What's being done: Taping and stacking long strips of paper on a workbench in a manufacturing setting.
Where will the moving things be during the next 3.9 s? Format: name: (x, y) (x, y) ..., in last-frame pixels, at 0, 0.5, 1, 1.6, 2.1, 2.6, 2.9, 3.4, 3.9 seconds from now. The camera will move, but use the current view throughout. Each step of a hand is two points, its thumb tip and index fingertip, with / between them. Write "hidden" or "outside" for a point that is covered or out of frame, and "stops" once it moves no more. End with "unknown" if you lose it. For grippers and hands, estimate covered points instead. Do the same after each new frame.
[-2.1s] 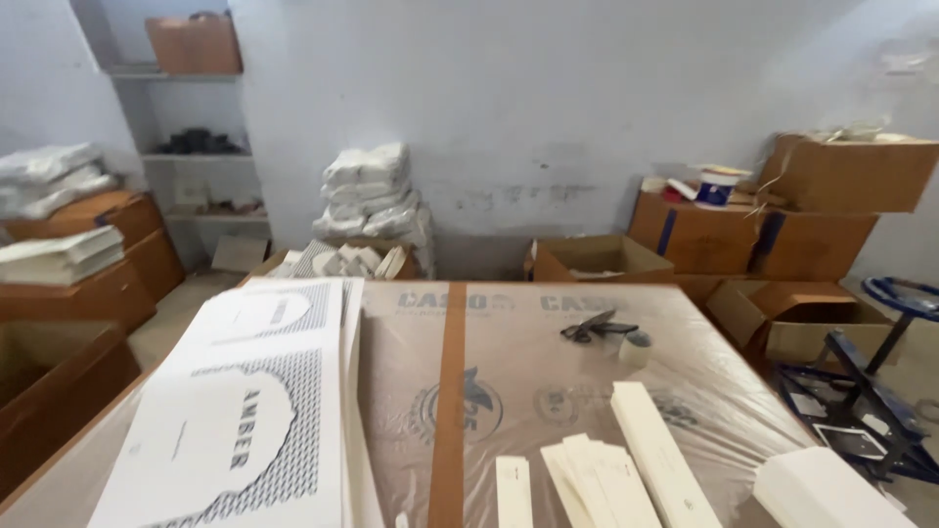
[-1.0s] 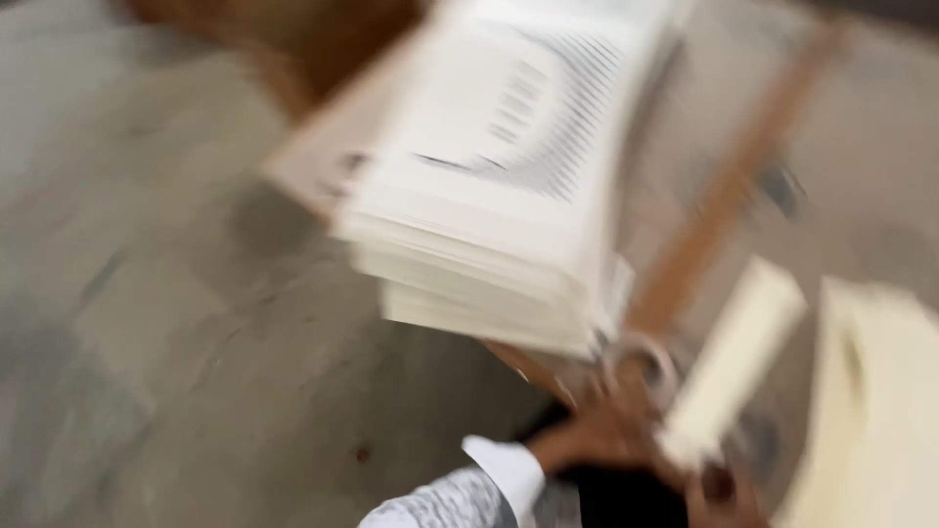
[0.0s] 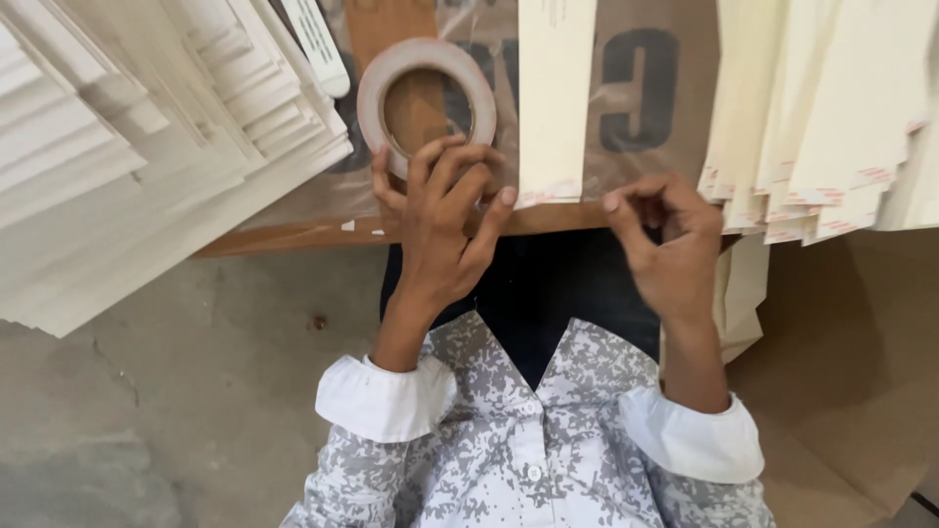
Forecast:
roll of double-sided tape: (427, 109) (430, 108) (427, 122) (411, 129) (409, 126) (412, 124) (417, 124) (423, 118) (429, 119)
left hand: (514, 198)/(496, 196) (512, 193)/(494, 207) (514, 203)/(495, 213) (508, 182)/(489, 172) (505, 174)/(483, 185) (506, 173)/(485, 181) (507, 175)/(484, 182) (508, 176)/(489, 182) (511, 183)/(491, 191)
right hand: (610, 199)/(618, 199) (589, 193)/(595, 191) (583, 193)/(587, 180) (577, 192)/(587, 196) (570, 185)/(581, 184) (571, 189)/(584, 184) (571, 186)/(607, 199) (573, 221)/(562, 181) (561, 228)/(522, 181)

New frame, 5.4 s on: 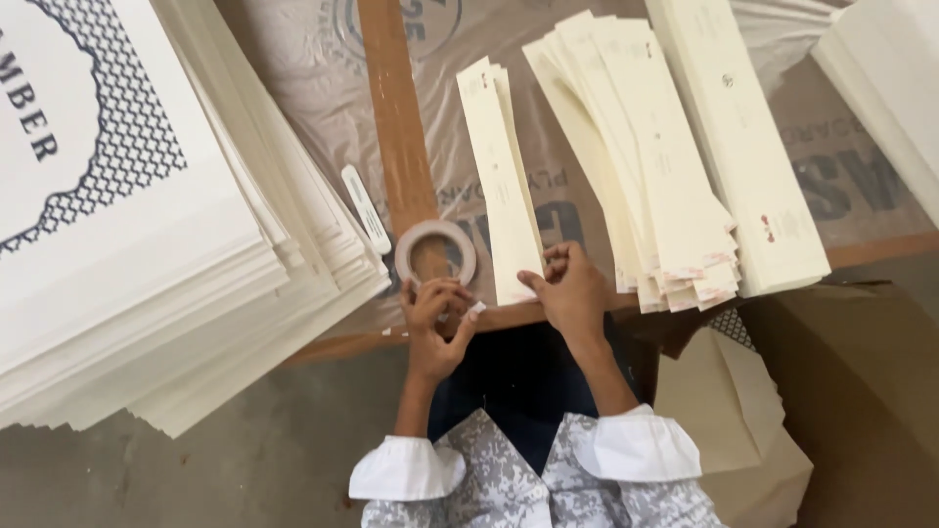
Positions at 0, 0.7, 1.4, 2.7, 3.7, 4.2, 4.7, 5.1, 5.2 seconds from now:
long cream paper strip: (499, 179) (664, 144) (669, 236) stops
left hand: (476, 313)/(464, 315) (484, 326)/(475, 310) (487, 333)/(470, 311) (484, 298)/(466, 306) (478, 298)/(464, 304) (478, 299)/(466, 304) (481, 304)/(466, 309) (484, 312)/(469, 312) (485, 313)/(470, 317)
right hand: (520, 276)/(549, 258) (613, 270)/(659, 246) (491, 330)/(501, 328) (530, 290)/(538, 285) (535, 279)/(562, 283) (540, 311)/(524, 291) (519, 324)/(492, 290) (524, 308)/(535, 276) (508, 295)/(545, 272)

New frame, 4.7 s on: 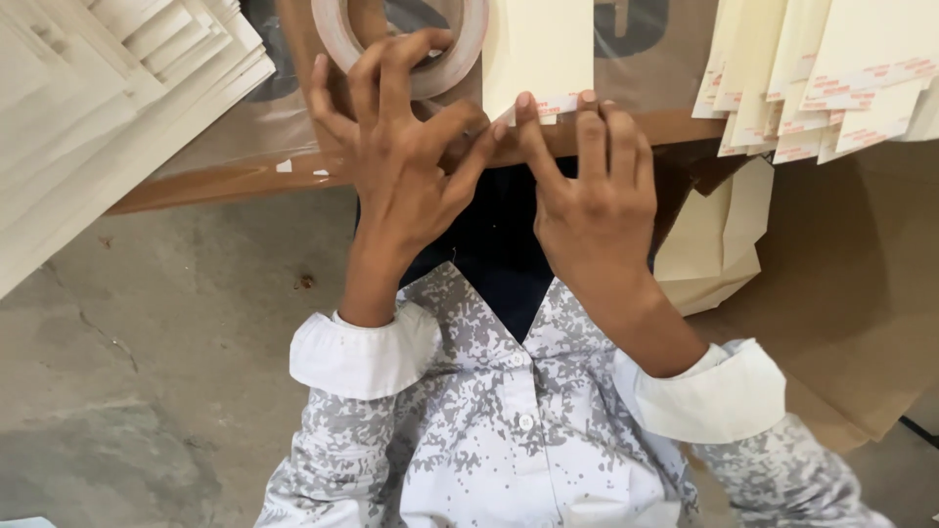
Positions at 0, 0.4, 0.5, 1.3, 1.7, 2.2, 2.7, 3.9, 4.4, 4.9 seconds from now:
roll of double-sided tape: (399, 21) (417, 18) (421, 11) (439, 13) (435, 16) (429, 14) (428, 18) (423, 3) stops
long cream paper strip: (550, 38) (550, 38) outside outside outside outside outside outside stops
left hand: (496, 124)/(467, 129) (501, 139)/(473, 135) (502, 141)/(475, 144) (507, 141)/(486, 140) (504, 144)/(485, 136) (504, 145)/(489, 145) (499, 155)/(491, 141) (499, 92)/(488, 94) (514, 79)/(483, 94) (513, 85)/(481, 95)
right hand: (550, 163)/(520, 99) (569, 139)/(605, 80) (546, 111)/(621, 75) (560, 100)/(625, 68) (580, 86)/(642, 59) (904, 30)/(933, 19) (893, 54)/outside (620, 98)/(637, 101) (604, 76)/(622, 65) (600, 84)/(619, 72)

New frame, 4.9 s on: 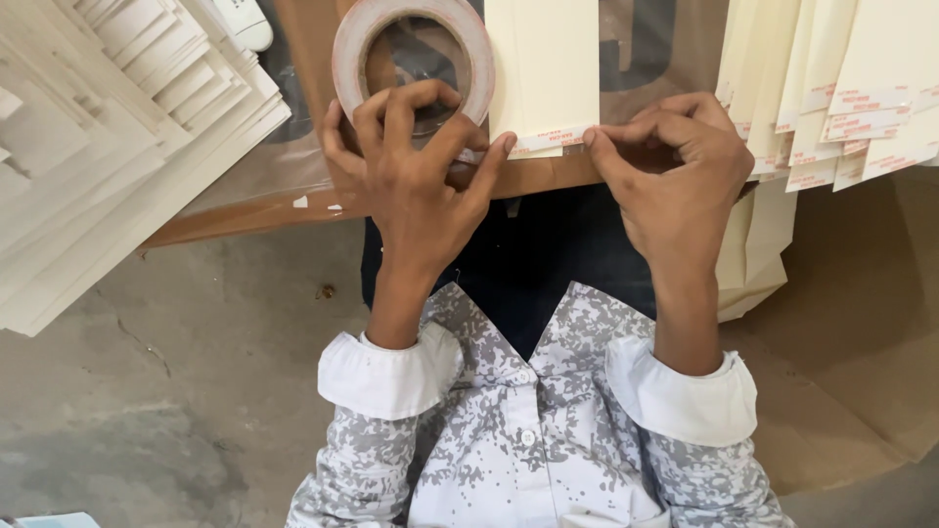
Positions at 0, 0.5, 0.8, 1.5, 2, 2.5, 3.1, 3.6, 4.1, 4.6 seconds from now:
roll of double-sided tape: (414, 65) (412, 67) (412, 66) (412, 72) (414, 78) (418, 74) (445, 67) (448, 67) (447, 73) (425, 75)
long cream paper strip: (556, 53) (556, 53) (556, 53) (556, 53) (556, 53) (556, 53) (556, 53) outside outside outside
left hand: (509, 137)/(478, 146) (506, 139)/(478, 150) (506, 138)/(478, 151) (504, 140)/(474, 152) (506, 143)/(476, 153) (510, 152)/(477, 160) (503, 163)/(473, 171) (512, 153)/(480, 164) (502, 183)/(488, 159) (477, 163)/(480, 140)
right hand: (595, 132)/(614, 120) (591, 133)/(612, 124) (595, 138)/(611, 123) (631, 133)/(658, 129) (578, 193)/(563, 148) (554, 193)/(540, 130) (571, 189)/(566, 116) (547, 123)/(620, 81) (548, 126)/(647, 57) (630, 95)/(645, 74)

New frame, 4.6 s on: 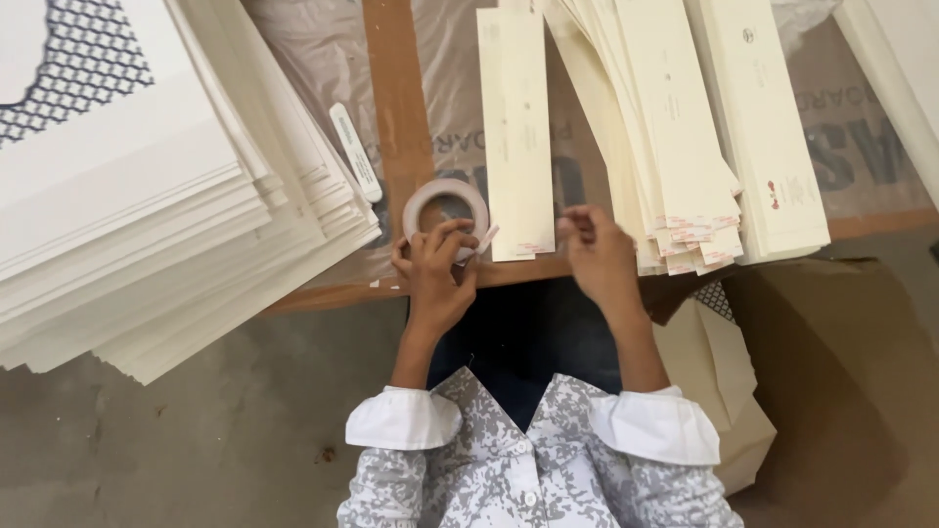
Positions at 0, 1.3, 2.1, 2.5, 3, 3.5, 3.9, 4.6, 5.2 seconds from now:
long cream paper strip: (524, 132) (632, 112) (686, 98) (704, 117) (665, 146) stops
long cream paper strip: (493, 139) (493, 139) (493, 139) (493, 139) (493, 139) (493, 139) (493, 139) (504, 156) (659, 283)
left hand: (476, 264)/(477, 250) (489, 268)/(481, 251) (492, 270)/(485, 256) (489, 273)/(481, 257) (497, 273)/(491, 262) (494, 273)/(487, 263) (492, 272)/(483, 258) (481, 265)/(476, 246) (470, 252)/(470, 238)
right hand: (558, 225)/(566, 215) (645, 200)/(655, 175) (780, 160)/(744, 171) (712, 206)/(715, 192) (616, 242)/(627, 222) (535, 276)/(539, 241) (507, 253)/(509, 212) (501, 250)/(541, 196) (559, 271)/(552, 261)

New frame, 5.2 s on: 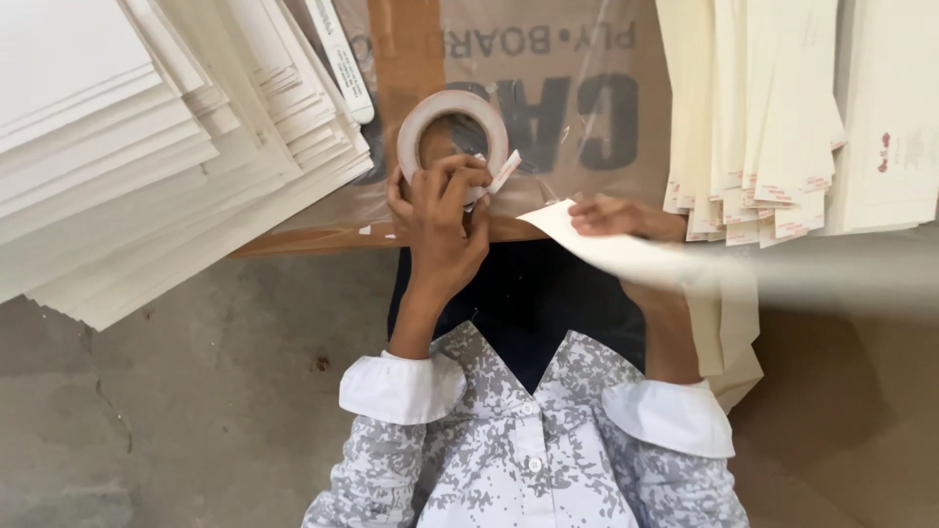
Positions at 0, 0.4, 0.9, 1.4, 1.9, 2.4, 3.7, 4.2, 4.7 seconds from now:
long cream paper strip: (726, 270) (648, 380) (627, 393) (776, 271) (612, 116) (620, 128) (536, 114) (532, 114) (528, 116)
left hand: (484, 198)/(487, 182) (488, 202)/(492, 186) (486, 202)/(491, 187) (487, 208)/(497, 190) (512, 218)/(483, 199) (491, 211)/(457, 196) (472, 203)/(434, 200) (477, 203)/(441, 198) (477, 201)/(441, 198)
right hand: (592, 233)/(584, 220) (588, 292)/(592, 266) (583, 312)/(586, 295) (622, 266)/(620, 263) (522, 230)/(524, 210) (494, 249)/(495, 234) (485, 244)/(485, 244) (493, 245)/(507, 245) (506, 242)/(538, 213)

